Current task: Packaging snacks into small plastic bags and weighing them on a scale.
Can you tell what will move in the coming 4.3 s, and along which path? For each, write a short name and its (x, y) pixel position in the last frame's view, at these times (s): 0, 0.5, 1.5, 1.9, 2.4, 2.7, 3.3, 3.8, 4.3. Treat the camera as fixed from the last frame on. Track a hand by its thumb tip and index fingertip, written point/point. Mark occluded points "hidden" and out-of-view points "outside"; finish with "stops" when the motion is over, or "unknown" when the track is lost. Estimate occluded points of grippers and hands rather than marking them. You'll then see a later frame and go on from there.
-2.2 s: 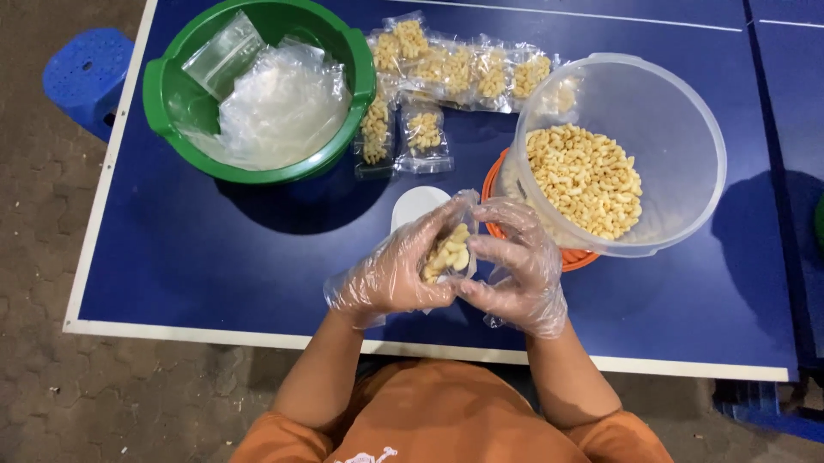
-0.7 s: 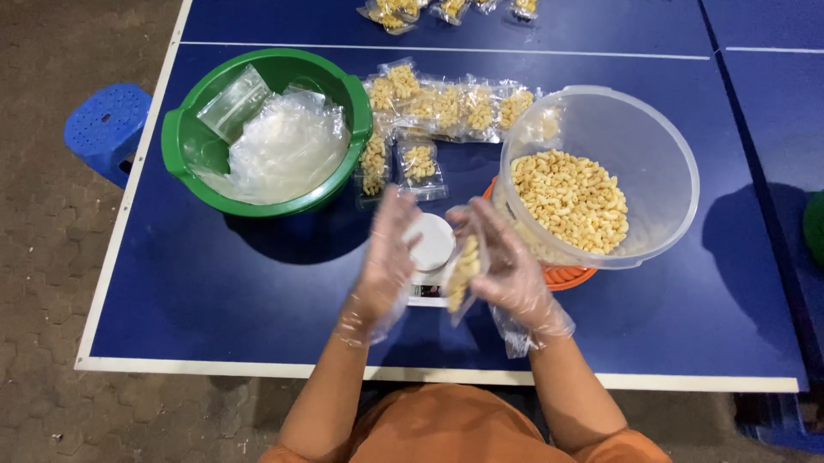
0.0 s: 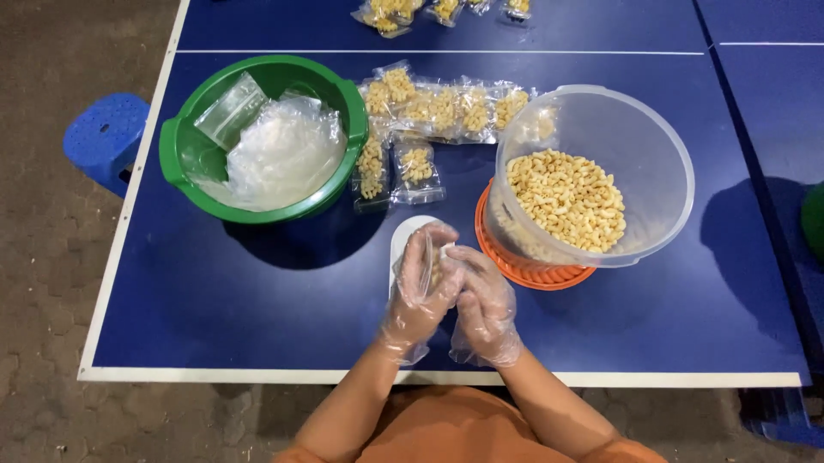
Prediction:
small clear zip bag of snacks: (434, 266) (409, 321) (417, 374) (420, 371) (420, 334) (421, 322) (439, 316) (416, 295) (434, 300)
left hand: (462, 274)/(446, 229) (436, 328)/(435, 287) (438, 398)/(438, 370) (445, 383)/(454, 353) (415, 348)/(421, 318) (426, 338)/(425, 302) (445, 320)/(449, 296) (435, 293)/(431, 259) (436, 312)/(437, 266)
right hand: (463, 300)/(442, 258) (424, 328)/(408, 304) (423, 387)/(427, 389) (434, 376)/(423, 367) (412, 355)/(406, 343) (416, 340)/(402, 323) (436, 330)/(414, 305) (552, 226)/(597, 170) (429, 318)/(416, 301)

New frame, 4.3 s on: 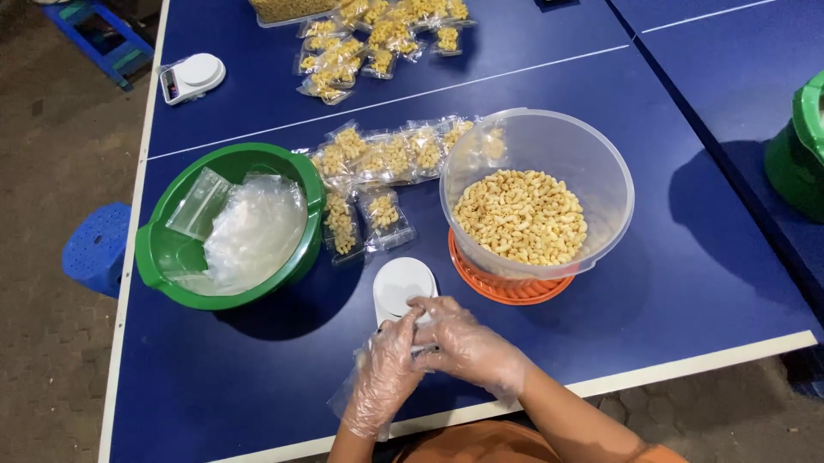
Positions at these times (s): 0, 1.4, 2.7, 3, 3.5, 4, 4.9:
small clear zip bag of snacks: (420, 345) (407, 341) (402, 284) (402, 284) (402, 284) (431, 294) (416, 350)
left hand: (425, 356)/(417, 310) (428, 334)/(410, 309) (369, 300)/(350, 284) (346, 307)/(337, 288) (359, 306)/(349, 286) (422, 321)/(412, 305) (438, 360)/(409, 294)
right hand: (412, 367)/(399, 352) (438, 325)/(428, 322) (447, 272)/(443, 260) (463, 283)/(459, 256) (452, 287)/(446, 265) (458, 304)/(452, 282) (423, 359)/(418, 344)

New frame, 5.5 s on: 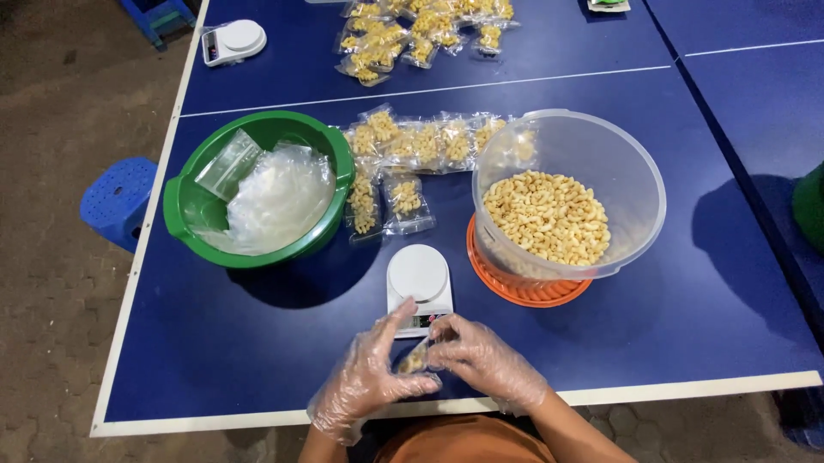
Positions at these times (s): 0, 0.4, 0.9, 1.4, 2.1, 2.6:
small clear zip bag of snacks: (415, 359) (419, 354) (432, 362) (434, 353) (400, 324) (430, 346)
left hand: (440, 388)/(414, 301) (419, 353)/(416, 328) (416, 363)/(425, 351) (416, 357)/(431, 331) (410, 317)/(406, 294) (415, 340)/(425, 324)
right hand: (434, 359)/(426, 363) (431, 347)/(417, 340) (414, 378)/(402, 367) (410, 360)/(403, 349) (487, 269)/(498, 248) (419, 350)/(426, 354)

